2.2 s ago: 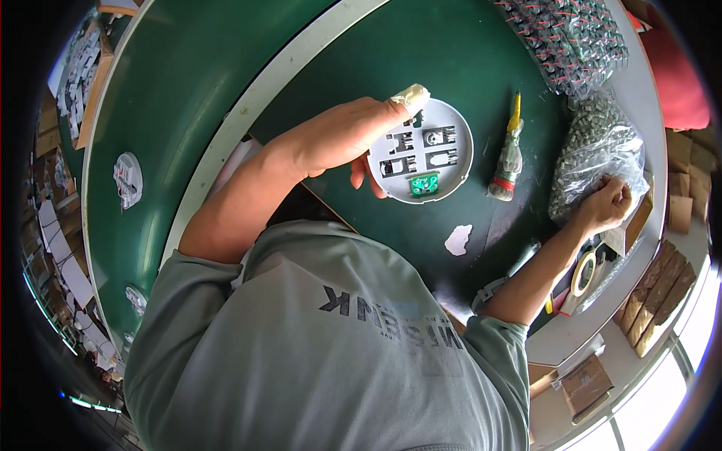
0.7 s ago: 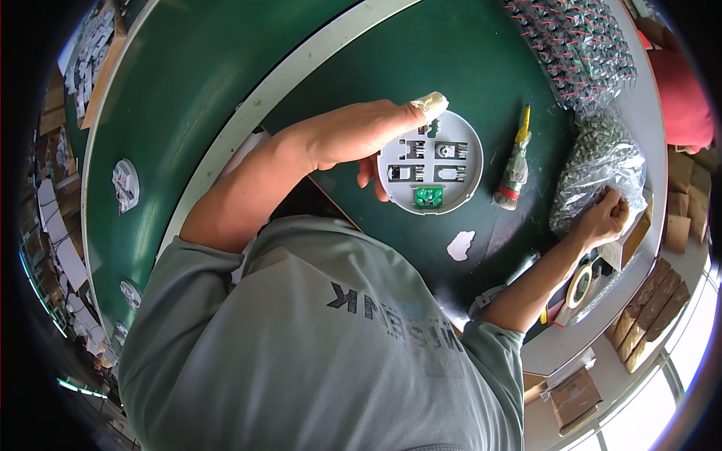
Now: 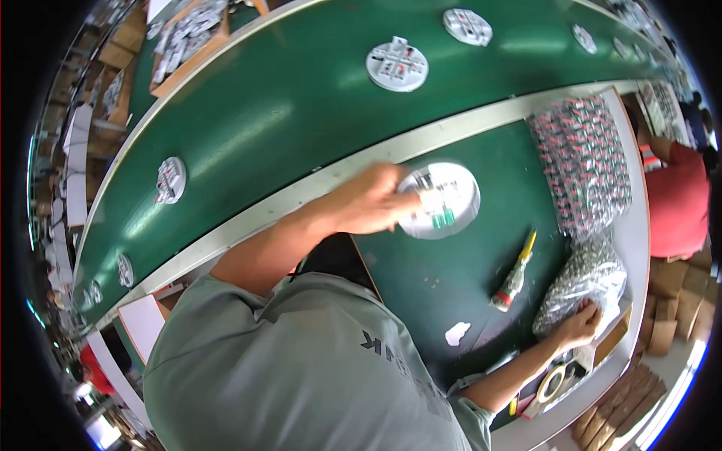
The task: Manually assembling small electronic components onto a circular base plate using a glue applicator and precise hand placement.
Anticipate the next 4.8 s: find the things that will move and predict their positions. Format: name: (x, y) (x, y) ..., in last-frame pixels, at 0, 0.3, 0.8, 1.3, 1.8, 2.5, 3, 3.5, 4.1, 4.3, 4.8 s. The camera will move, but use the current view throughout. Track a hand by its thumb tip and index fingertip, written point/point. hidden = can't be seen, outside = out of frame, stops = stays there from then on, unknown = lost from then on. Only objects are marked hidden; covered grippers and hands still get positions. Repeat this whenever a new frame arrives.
round grey base plate: (438, 201) (300, 74) (310, 87) stops
round grey base plate: (397, 65) (397, 65) (381, 74) (463, 220) (468, 228) (467, 235) (461, 238) (458, 239) (460, 243) (459, 241) (464, 232)
small motor with red wires: hidden hidden hidden hidden hidden hidden (618, 189) (563, 239) (474, 292) (444, 252) (435, 228)
left hand: (422, 191)/(414, 196) (368, 90)/(343, 55) (392, 50)/(394, 49) (436, 188)/(449, 179) (435, 204)/(458, 195) (434, 233)/(455, 198) (432, 241)/(456, 202) (434, 244)/(456, 203) (424, 252)/(466, 203) (424, 246)/(468, 203) (424, 242)/(468, 204)
right hand: (596, 304)/(597, 300) (601, 292)/(598, 291) (591, 290)/(593, 289) (566, 294)/(574, 287) (455, 242)/(463, 236) (626, 207)/(632, 193) (610, 192)/(618, 174) (557, 248)/(572, 241) (467, 293)/(482, 286) (451, 260)/(459, 252) (437, 246)/(440, 233)

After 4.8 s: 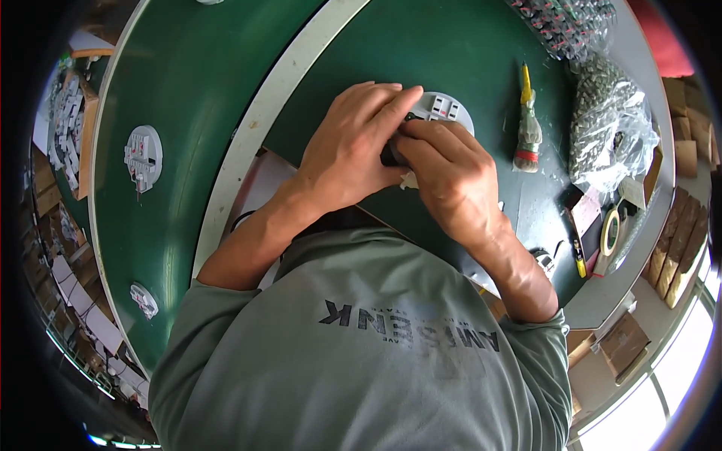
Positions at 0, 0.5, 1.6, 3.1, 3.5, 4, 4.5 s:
round grey base plate: (435, 126) (435, 138) (438, 132) (461, 126) (158, 49) hidden hidden
glue applicator with yellow tip: (528, 126) (540, 115) (500, 161) (534, 131) stops
small motor with red wires: (398, 141) (414, 142) (417, 133) hidden hidden hidden hidden
left hand: (399, 165)/(421, 90) (408, 171)/(418, 88) (405, 158)/(421, 84) (448, 167)/(461, 79) (181, 60)/(136, 52) unknown
right hand: (414, 161)/(407, 144) (522, 141)/(540, 128) (455, 156)/(474, 133) (582, 159)/(591, 149) (592, 148)/(599, 143) (583, 183)/(591, 176) (596, 203)/(605, 194)

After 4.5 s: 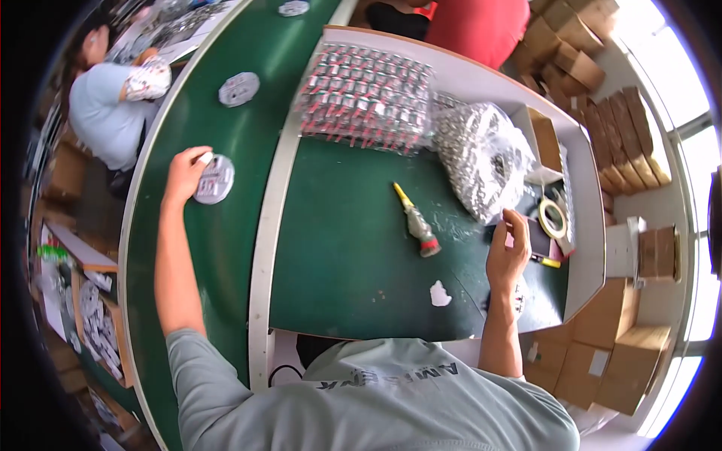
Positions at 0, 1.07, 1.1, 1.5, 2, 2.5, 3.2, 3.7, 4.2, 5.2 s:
round grey base plate: (213, 178) (330, 257) (332, 257) (338, 258) (356, 263) (382, 257) (372, 274) stops
glue applicator with yellow tip: (417, 223) (417, 223) (417, 223) (417, 223) (417, 223) (417, 223) (417, 223) (417, 223) (417, 223) (429, 249)
small motor with red wires: hidden hidden hidden hidden hidden hidden (384, 157) (384, 224) (361, 294) (363, 284)
left hand: (209, 155)/(210, 148) (336, 278)/(308, 253) (344, 278)/(309, 248) (354, 289)/(312, 243) (361, 295)/(327, 244) (399, 288)/(362, 237) (379, 306)/(352, 254) (372, 309)/(339, 250) (361, 301)/(340, 247) (364, 303)/(341, 247)
right hand: (505, 220)/(508, 207) (466, 204)/(464, 192) (437, 223)/(435, 211) (352, 266)/(349, 259) (377, 187)/(371, 172) (400, 110)/(387, 98) (389, 163)/(384, 152) (389, 233)/(383, 220) (376, 294)/(364, 287) (407, 258)/(417, 233)

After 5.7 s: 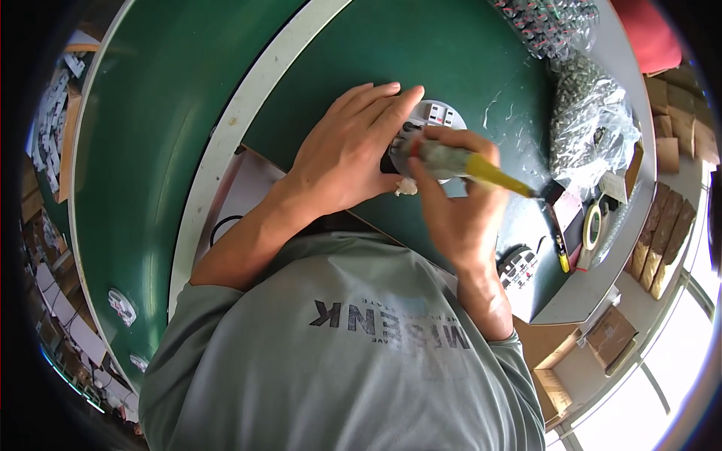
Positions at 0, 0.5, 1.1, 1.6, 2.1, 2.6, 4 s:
round grey base plate: (429, 136) (439, 136) (439, 138) (437, 142) (439, 139) (439, 126) (439, 136)
glue applicator with yellow tip: (460, 163) (481, 183) (524, 125) stops
left hand: (394, 171)/(421, 90) (400, 171)/(424, 87) (406, 178)/(439, 92) (405, 180)/(441, 100) (419, 174)/(439, 127) (442, 157)/(440, 155) (443, 146)/(443, 141)
right hand: (426, 162)/(450, 141) (443, 162)/(464, 152) (476, 161)/(491, 141) (447, 169)/(450, 151) (439, 186)/(491, 124) (408, 164)/(469, 102) (404, 155)/(470, 86)

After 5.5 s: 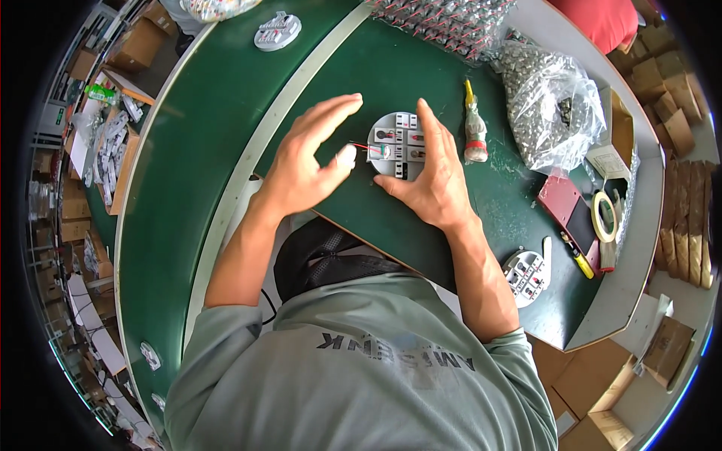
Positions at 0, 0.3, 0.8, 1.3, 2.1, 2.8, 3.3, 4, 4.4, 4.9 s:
round grey base plate: (398, 147) (402, 152) (382, 160) (377, 153) (382, 153) (378, 152) (377, 153) (383, 156) (379, 155) (238, 38)
left hand: (352, 152)/(364, 108) (371, 177)/(390, 144) (379, 144)/(377, 159) (377, 144)/(373, 158) (374, 151)/(370, 158) (374, 148)/(373, 156) (375, 149)/(373, 157) (371, 154)/(370, 159) (371, 153)/(374, 157) (263, 63)/(248, 43)
right hand: (384, 183)/(422, 101) (388, 199)/(432, 112) (570, 123)/(575, 114) (560, 113)/(567, 112) (574, 108)/(576, 111) (580, 114)/(581, 113) (581, 118)/(581, 111) (574, 118)/(578, 114) (570, 112)/(576, 111) (574, 117)/(578, 114)

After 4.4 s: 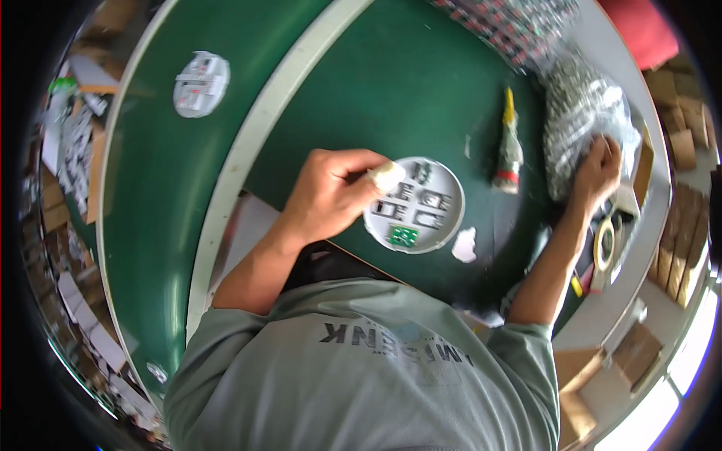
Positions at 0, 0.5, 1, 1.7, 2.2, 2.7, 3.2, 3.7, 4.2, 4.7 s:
round grey base plate: (413, 205) (215, 15) stops
round grey base plate: (202, 83) (202, 83) (193, 110) (391, 159) (385, 168) (387, 167) (389, 174) (400, 179) (394, 183) (393, 172)
small motor with red wires: hidden hidden hidden hidden hidden (528, 5) outside (448, 109) (458, 118) (370, 198)
left hand: (394, 176)/(393, 174) (253, 37)/(233, 11) (188, 89)/(192, 83) (357, 157)/(360, 138) (347, 184)/(348, 157) (368, 193)/(359, 139) (373, 195)/(364, 145) (385, 205)/(374, 143) (377, 213)/(371, 138) (367, 208)/(372, 134)
right hand: (600, 141)/(604, 139) (600, 143)/(604, 138) (603, 152)/(605, 149) (411, 183)/(411, 171) (432, 159)/(435, 137) (540, 18)/outside (533, 13)/outside (460, 118)/(462, 98) (454, 129)/(455, 103) (386, 205)/(376, 185)

